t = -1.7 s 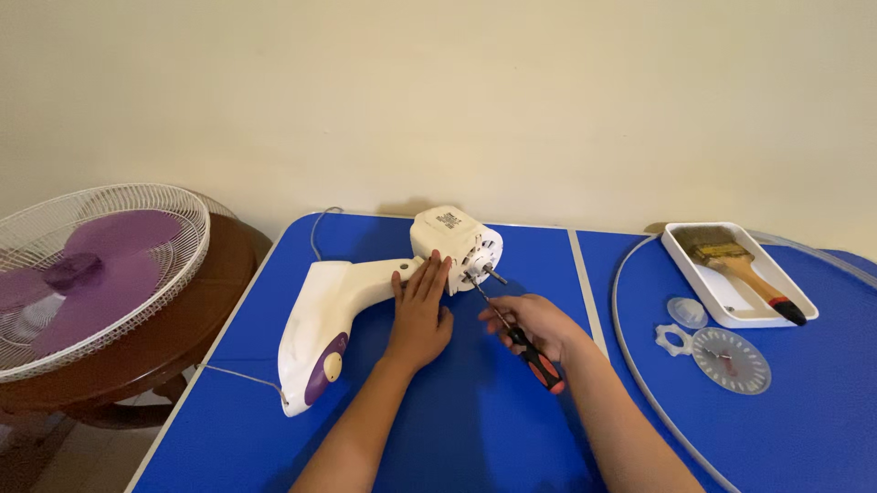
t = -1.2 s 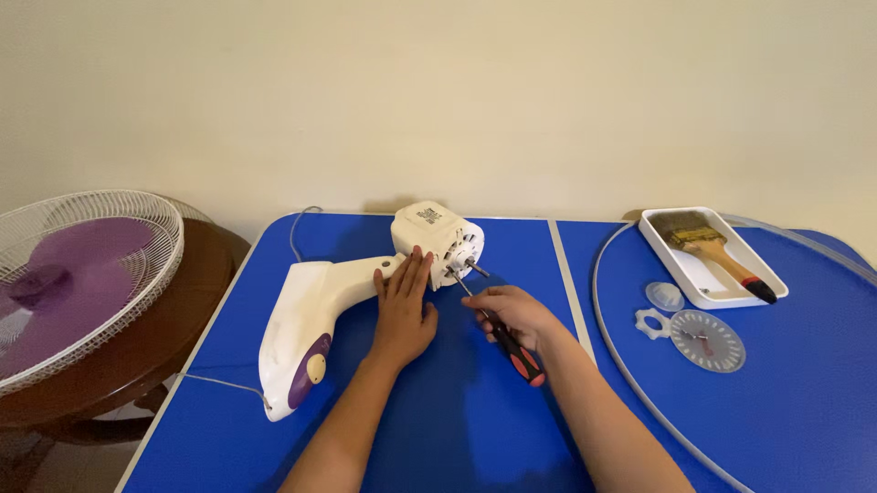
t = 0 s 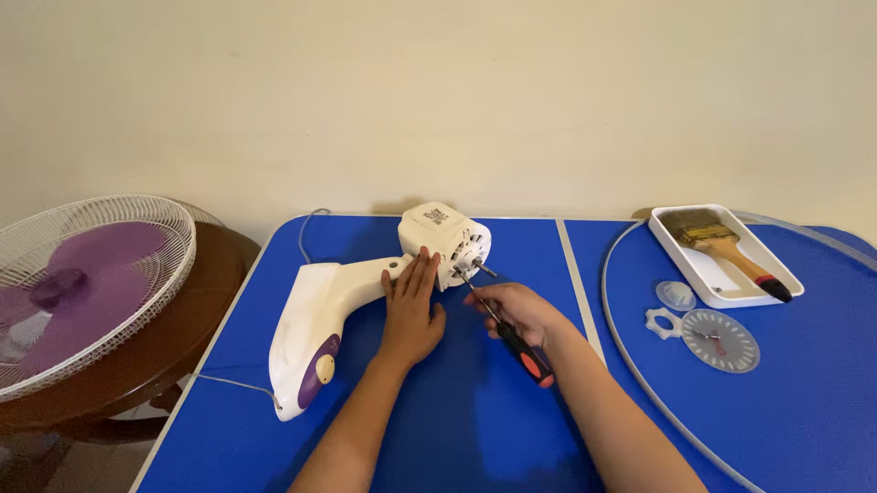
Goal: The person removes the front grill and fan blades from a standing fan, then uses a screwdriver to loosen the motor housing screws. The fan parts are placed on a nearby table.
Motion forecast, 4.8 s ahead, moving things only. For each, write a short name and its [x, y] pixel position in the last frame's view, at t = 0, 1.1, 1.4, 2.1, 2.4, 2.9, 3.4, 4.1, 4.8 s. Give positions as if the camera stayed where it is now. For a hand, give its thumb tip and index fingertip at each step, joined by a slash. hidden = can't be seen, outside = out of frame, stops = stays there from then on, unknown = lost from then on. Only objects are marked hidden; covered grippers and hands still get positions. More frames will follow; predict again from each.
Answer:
red and black screwdriver: [508, 334] [513, 331] [515, 333] [503, 336] [512, 334] [515, 329] [510, 335] [512, 333] [528, 260]
right hand: [475, 289]/[466, 304] [472, 291]/[475, 297] [477, 286]/[472, 296] [469, 287]/[469, 293] [479, 275]/[469, 292] [477, 274]/[469, 287] [473, 279]/[466, 292] [470, 281]/[465, 291] [528, 271]/[532, 271]

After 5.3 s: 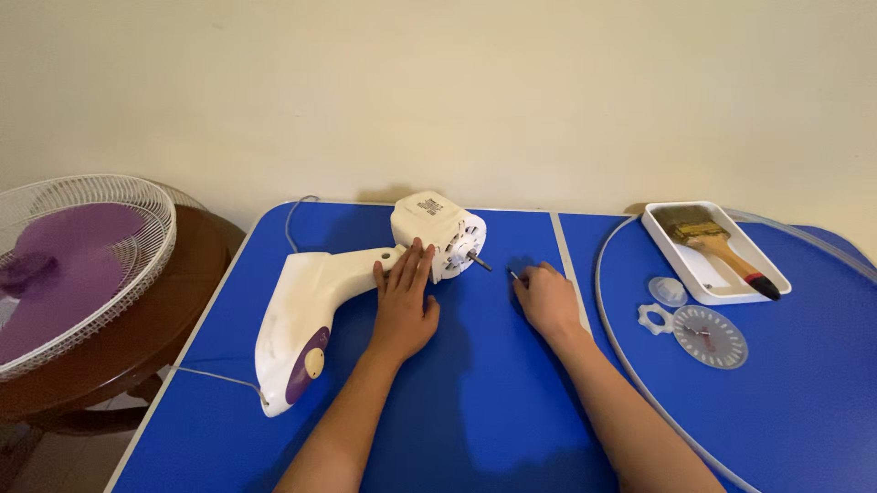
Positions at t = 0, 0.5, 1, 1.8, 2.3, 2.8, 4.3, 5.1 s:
red and black screwdriver: [515, 278] [546, 331] stops
right hand: [515, 281]/[523, 280] [449, 256]/[444, 270] stops

